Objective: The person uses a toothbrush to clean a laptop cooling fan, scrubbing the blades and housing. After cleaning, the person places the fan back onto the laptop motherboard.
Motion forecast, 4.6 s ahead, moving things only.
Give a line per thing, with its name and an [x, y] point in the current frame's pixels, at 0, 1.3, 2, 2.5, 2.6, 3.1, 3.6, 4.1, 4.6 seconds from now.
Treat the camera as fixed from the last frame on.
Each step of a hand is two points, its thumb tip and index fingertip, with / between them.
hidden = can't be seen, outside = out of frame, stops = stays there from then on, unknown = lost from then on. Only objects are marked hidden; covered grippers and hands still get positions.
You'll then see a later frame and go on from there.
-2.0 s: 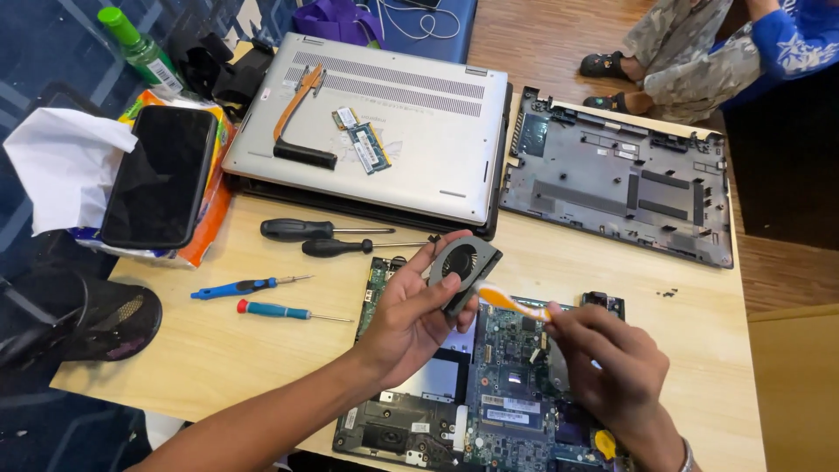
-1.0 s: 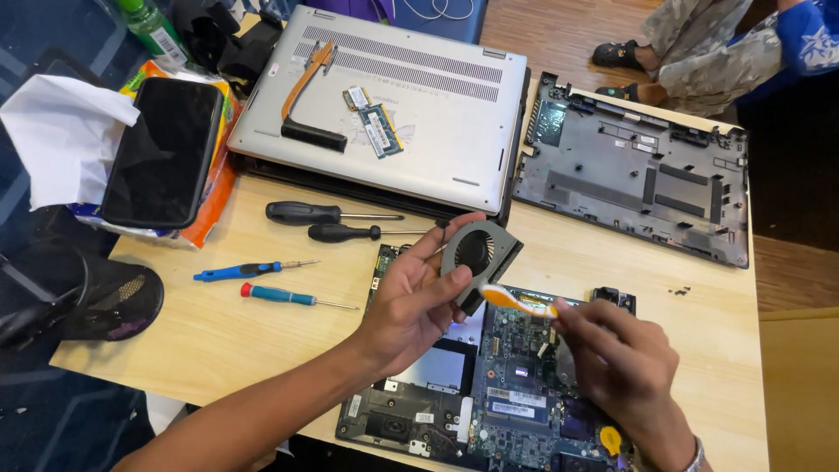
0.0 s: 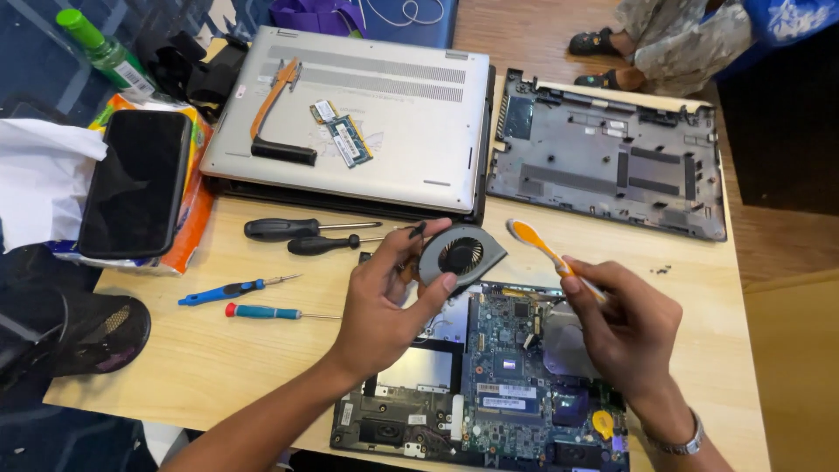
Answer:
silver laptop cooling fan: [460, 257] [507, 301] [581, 333] [576, 343] [573, 341] stops
orange and white toothbrush: [551, 256] [657, 349] [644, 326] [635, 310] stops
left hand: [452, 282]/[443, 223] [501, 328]/[488, 264] [556, 368]/[581, 299] [533, 343]/[559, 317] [525, 337]/[551, 320] [527, 340]/[542, 327] [539, 348]/[541, 333] [539, 353]/[547, 335] [540, 353]/[554, 335]
right hand: [569, 282]/[571, 267] [675, 380]/[696, 359] [605, 328]/[590, 321] [598, 335]/[593, 342] [596, 335]/[590, 339] [594, 336]/[595, 327] [596, 336]/[597, 328] stops

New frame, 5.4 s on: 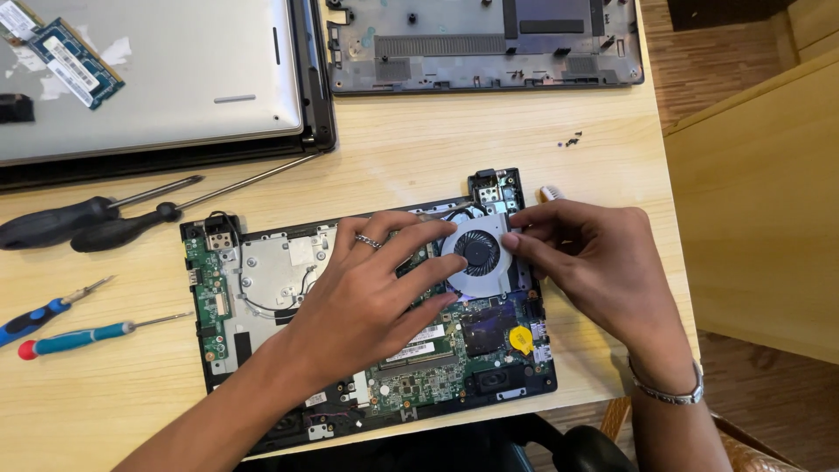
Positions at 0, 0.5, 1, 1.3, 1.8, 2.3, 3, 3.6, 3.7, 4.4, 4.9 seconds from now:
left hand: [456, 301]/[461, 264] [451, 288]/[458, 261] [449, 287]/[456, 262] [451, 291]/[455, 265] [449, 287]/[455, 262] [451, 292]/[472, 258] [449, 293]/[468, 252] [449, 280]/[457, 254] [437, 276]/[454, 256] [429, 261]/[435, 259] [438, 275]/[444, 266]
right hand: [506, 240]/[507, 227] [507, 240]/[509, 223] [507, 240]/[512, 224] [509, 243]/[510, 221] [512, 243]/[512, 222] [522, 221]/[515, 202] [522, 229]/[504, 205] [508, 239]/[504, 208] [506, 242]/[504, 208] [505, 244]/[502, 212] [506, 244]/[502, 215]

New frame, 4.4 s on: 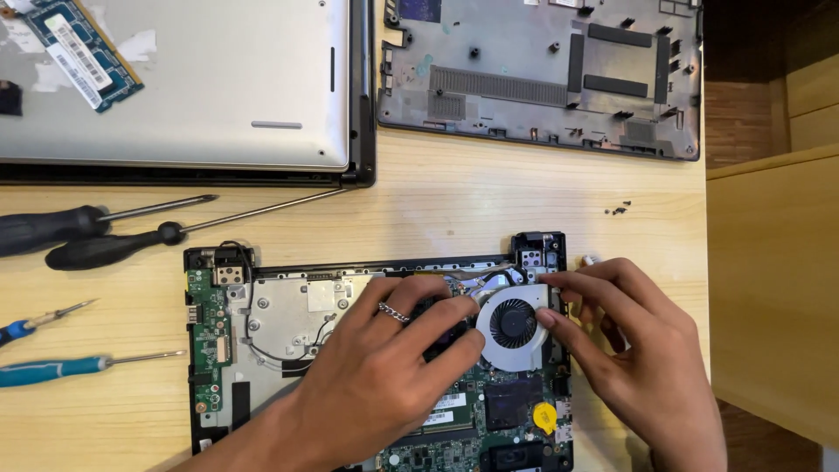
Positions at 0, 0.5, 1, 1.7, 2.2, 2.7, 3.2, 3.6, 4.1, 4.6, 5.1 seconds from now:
silver laptop cooling fan: [513, 326] [515, 329] [531, 344] [517, 333] stops
left hand: [466, 335]/[472, 334] [468, 346]/[479, 342] [498, 406]/[481, 379] [499, 301]/[504, 279] [510, 287]/[520, 282] [506, 280]/[483, 272] [479, 255]/[471, 273] [499, 289]/[500, 263] [498, 248]/[502, 246] [522, 288]/[539, 276] [510, 288]/[526, 272]
right hand: [541, 318]/[541, 281] [543, 320]/[541, 285] [558, 338]/[573, 317] [551, 327]/[554, 298] [545, 327]/[549, 299] stops

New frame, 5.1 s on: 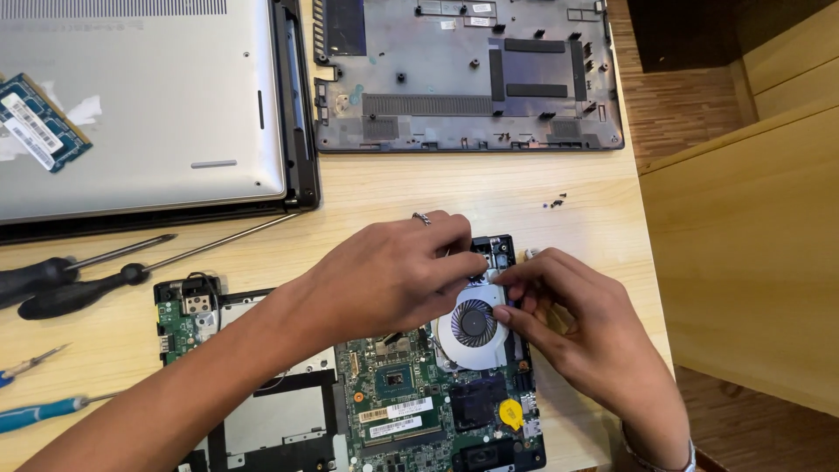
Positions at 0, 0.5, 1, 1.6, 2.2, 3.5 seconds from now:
left hand: [461, 285]/[473, 268] [467, 288]/[468, 264] [471, 281]/[467, 271] [464, 290]/[469, 278] [471, 288]/[463, 291] [463, 283]/[466, 281]
right hand: [494, 313]/[496, 288] [495, 313]/[495, 288] [495, 312]/[494, 287] [494, 318]/[494, 298] [493, 317]/[496, 298] [491, 316]/[479, 283]

